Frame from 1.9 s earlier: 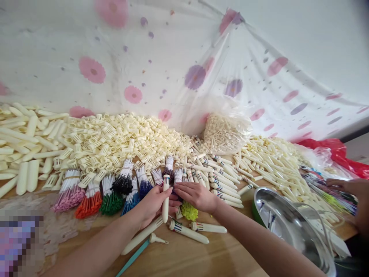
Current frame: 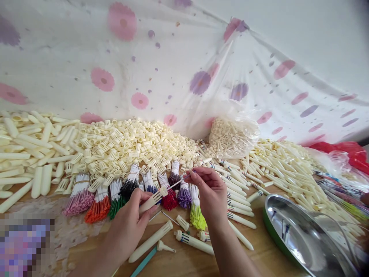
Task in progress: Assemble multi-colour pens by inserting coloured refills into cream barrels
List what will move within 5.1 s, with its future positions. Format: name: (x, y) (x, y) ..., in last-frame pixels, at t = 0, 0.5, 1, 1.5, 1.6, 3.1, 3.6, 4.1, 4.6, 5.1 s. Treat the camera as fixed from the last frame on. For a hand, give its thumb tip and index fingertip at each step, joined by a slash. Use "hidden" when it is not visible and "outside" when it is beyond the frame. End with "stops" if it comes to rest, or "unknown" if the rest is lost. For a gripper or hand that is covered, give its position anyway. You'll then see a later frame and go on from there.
cream slotted pen barrel: (151, 202) (150, 201) (150, 202) (149, 201) (148, 201) (146, 200) (145, 198) (143, 196) (135, 196) (126, 200)
purple-tipped pen refill: (178, 182) (172, 186) (171, 188) (168, 190) (167, 189) (157, 192) hidden hidden hidden hidden
left hand: (156, 205)/(150, 205) (152, 204)/(148, 204) (151, 203)/(147, 204) (149, 203)/(146, 204) (149, 202)/(146, 203) (146, 200)/(144, 202) (145, 199)/(143, 201) (140, 197)/(139, 196) (142, 196)/(136, 195) (131, 202)/(125, 199)
right hand: (191, 174)/(193, 170) (182, 177)/(186, 177) (184, 179)/(187, 177) (179, 180)/(182, 179) (176, 181)/(179, 179) (163, 190)/(159, 191) (166, 194)/(156, 189) (161, 190)/(156, 190) (162, 202)/(170, 213) (170, 244)/(170, 243)

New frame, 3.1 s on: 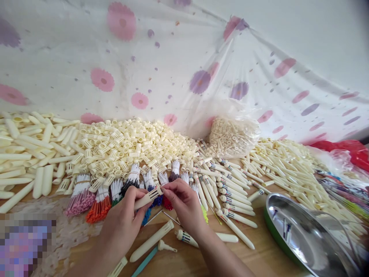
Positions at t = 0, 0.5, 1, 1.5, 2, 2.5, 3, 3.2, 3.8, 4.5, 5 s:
cream slotted pen barrel: (146, 199) (146, 198) (143, 196) (136, 195) (126, 200) (121, 228) (120, 233) (122, 231) (123, 229) (128, 229) (124, 230)
teal tweezers: (145, 262) (145, 262) (145, 262) (145, 262) (145, 262) outside (139, 234) (142, 226) (143, 232) (148, 225) (146, 230)
left hand: (147, 200)/(145, 202) (145, 199)/(143, 201) (141, 197)/(140, 196) (143, 196)/(137, 194) (132, 201)/(126, 199) (128, 231)/(118, 228) (125, 231)/(117, 230) (125, 229)/(118, 227) (123, 229)/(119, 227) (129, 235)/(135, 225) (129, 233)/(125, 228)
right hand: (164, 189)/(160, 190) (167, 193)/(157, 189) (162, 190)/(156, 189) (163, 202)/(171, 212) (171, 243)/(171, 242) (139, 263)/(140, 261) (156, 230)/(155, 226) (151, 223)/(156, 230) (149, 226)/(156, 241) (156, 220)/(160, 235) (154, 227)/(158, 237)

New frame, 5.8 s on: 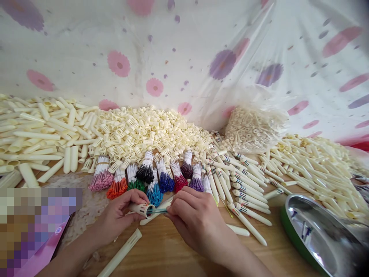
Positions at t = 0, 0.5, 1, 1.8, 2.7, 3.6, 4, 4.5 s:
cream slotted pen barrel: (141, 209) (144, 210) (141, 208) (143, 201) (149, 208) (193, 212) (190, 208) (154, 197)
teal tweezers: (164, 211) (168, 209) (174, 203) (164, 213) stops
left hand: (145, 215)/(142, 208) (145, 216)/(146, 210) (144, 211)/(140, 207) (148, 206)/(145, 204) (155, 213)/(151, 211) (206, 198)/(197, 206) (200, 195)/(194, 204) (159, 199)/(153, 199)
right hand: (172, 208)/(175, 222) (175, 204)/(181, 220) (176, 201)/(179, 203) (194, 206)/(192, 207) (212, 207)/(204, 206) (203, 214)/(199, 212) (217, 208)/(212, 208) (199, 176)/(205, 178)

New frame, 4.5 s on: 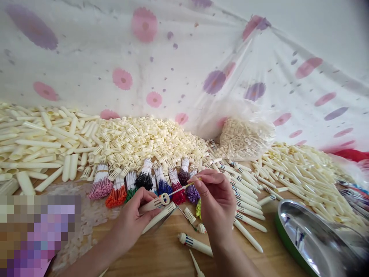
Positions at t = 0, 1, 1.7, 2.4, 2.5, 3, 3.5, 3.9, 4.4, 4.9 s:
cream slotted pen barrel: (155, 204) (152, 201) (149, 200) (145, 201) (142, 197) (136, 215) (132, 209) stops
teal tweezers: (163, 219) (163, 219) (163, 219) (163, 219) (163, 219) (166, 213) (169, 205) (162, 212) (161, 217) (161, 217)
yellow-tipped pen refill: (182, 189) (165, 190) (161, 193) hidden hidden hidden hidden hidden hidden hidden
left hand: (159, 206)/(153, 206) (157, 202)/(151, 202) (155, 201)/(149, 200) (150, 203)/(141, 200) (148, 199)/(141, 197) (139, 217)/(133, 214) (132, 209)/(129, 208) stops
right hand: (197, 181)/(203, 183) (171, 185)/(175, 186) (166, 190)/(164, 195) (176, 196)/(184, 211) (178, 201)/(183, 212) (164, 223)/(164, 224) (167, 211)/(162, 205) (158, 214)/(161, 217) (156, 219)/(160, 223) (157, 221)/(160, 223)

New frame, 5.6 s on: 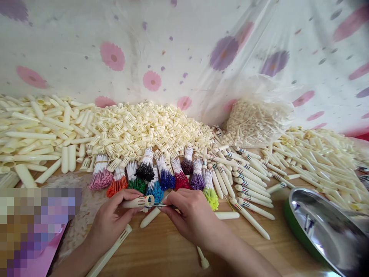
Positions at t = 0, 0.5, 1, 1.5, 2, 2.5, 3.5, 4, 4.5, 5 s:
cream slotted pen barrel: (138, 202) (142, 204) (138, 205) (138, 205) (132, 205) (121, 194) (122, 189) (132, 196) (137, 206) (142, 205)
teal tweezers: (164, 205) (165, 205) (165, 207) (164, 205) (173, 200) (171, 207) (167, 220) stops
cream pen cap with stem: (139, 210) (139, 210) (139, 210) (139, 210) (139, 210) (139, 210) (152, 200) (160, 194) (154, 202) (157, 199)
left hand: (138, 204)/(138, 201) (138, 206)/(144, 199) (131, 205)/(134, 203) (132, 205)/(136, 203) (132, 202)/(127, 203) (130, 196)/(120, 194) (125, 193)/(125, 184) (127, 200)/(133, 191) (134, 210)/(140, 199) (133, 208)/(144, 201)
right hand: (162, 207)/(167, 213) (166, 204)/(173, 214) (170, 206)/(168, 210) (159, 210)/(159, 206) (165, 205)/(167, 201) (172, 211)/(169, 212) (129, 228)/(131, 221) (163, 200)/(158, 193) (146, 207)/(155, 204) (154, 182)/(163, 201)

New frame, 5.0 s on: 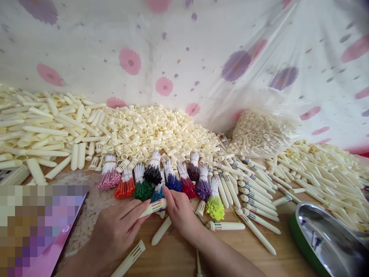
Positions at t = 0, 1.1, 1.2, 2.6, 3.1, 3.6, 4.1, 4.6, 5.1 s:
cream slotted pen barrel: (151, 209) (158, 208) (154, 210) (154, 210) (153, 217) (151, 209) (151, 221) (153, 217) (150, 212)
cream pen cap with stem: (164, 203) hidden hidden (161, 188) (163, 195) (158, 186) (160, 189) (162, 195) (158, 187)
left hand: (142, 211)/(152, 204) (158, 215)/(156, 221) (158, 213)/(155, 216) unknown
right hand: (163, 186)/(170, 206) (160, 187)/(173, 200) (160, 186)/(173, 200) (155, 197)/(153, 179) (165, 180)/(152, 187) (160, 191)/(152, 187) (167, 184)/(154, 182) (162, 185)/(150, 182) (159, 192)/(155, 179)

